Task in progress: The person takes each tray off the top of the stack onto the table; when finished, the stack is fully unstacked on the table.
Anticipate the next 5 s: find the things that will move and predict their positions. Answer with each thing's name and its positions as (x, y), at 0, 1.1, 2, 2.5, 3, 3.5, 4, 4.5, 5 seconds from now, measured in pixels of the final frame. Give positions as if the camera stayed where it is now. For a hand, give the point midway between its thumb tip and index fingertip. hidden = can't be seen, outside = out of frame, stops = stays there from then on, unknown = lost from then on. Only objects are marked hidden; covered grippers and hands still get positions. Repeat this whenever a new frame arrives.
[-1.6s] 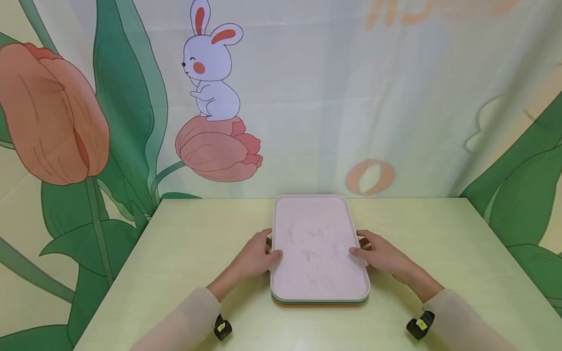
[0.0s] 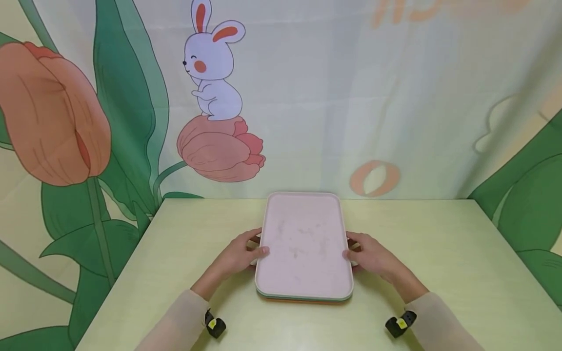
pale pink tray: (305, 244) (305, 244) (304, 245) (301, 243) (292, 242) (250, 234) (205, 236) (197, 242) (190, 243)
light green tray: (305, 298) (305, 298) (305, 247) stops
left hand: (268, 233) (268, 233) (265, 232) (263, 231) (255, 230) (217, 227) (175, 233) (167, 238) (159, 240)

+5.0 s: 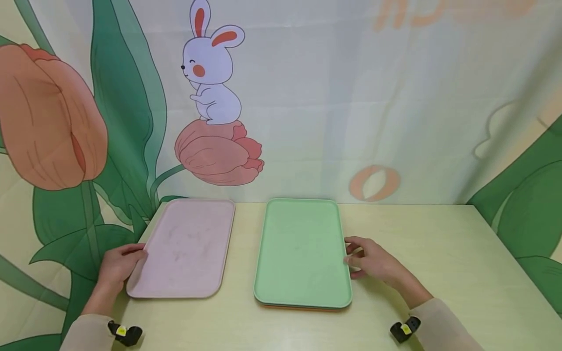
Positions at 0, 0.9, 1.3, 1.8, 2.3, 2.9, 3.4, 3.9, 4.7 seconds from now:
light green tray: (302, 252) (302, 252) (302, 252) (301, 254) (287, 253) (268, 247) stops
dark teal tray: hidden hidden hidden hidden (286, 306) (265, 298) (267, 247) stops
orange tray: (302, 309) (302, 309) (302, 309) (301, 310) (286, 308) (265, 300) stops
left hand: (156, 243) (166, 236) (232, 235) (263, 244) (248, 245) (230, 236) stops
right hand: (338, 244) (337, 246) (337, 246) (337, 245) (324, 243) (307, 238) (303, 239) stops

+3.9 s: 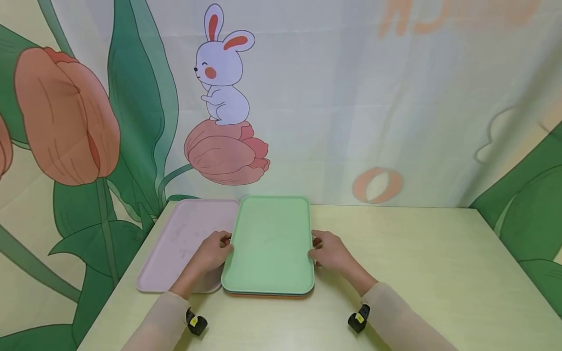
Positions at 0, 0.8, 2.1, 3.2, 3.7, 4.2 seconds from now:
light green tray: (270, 244) (272, 241) (360, 245) (356, 249) stops
right hand: (309, 236) (307, 236) (391, 241) (387, 242) (340, 232) (306, 241)

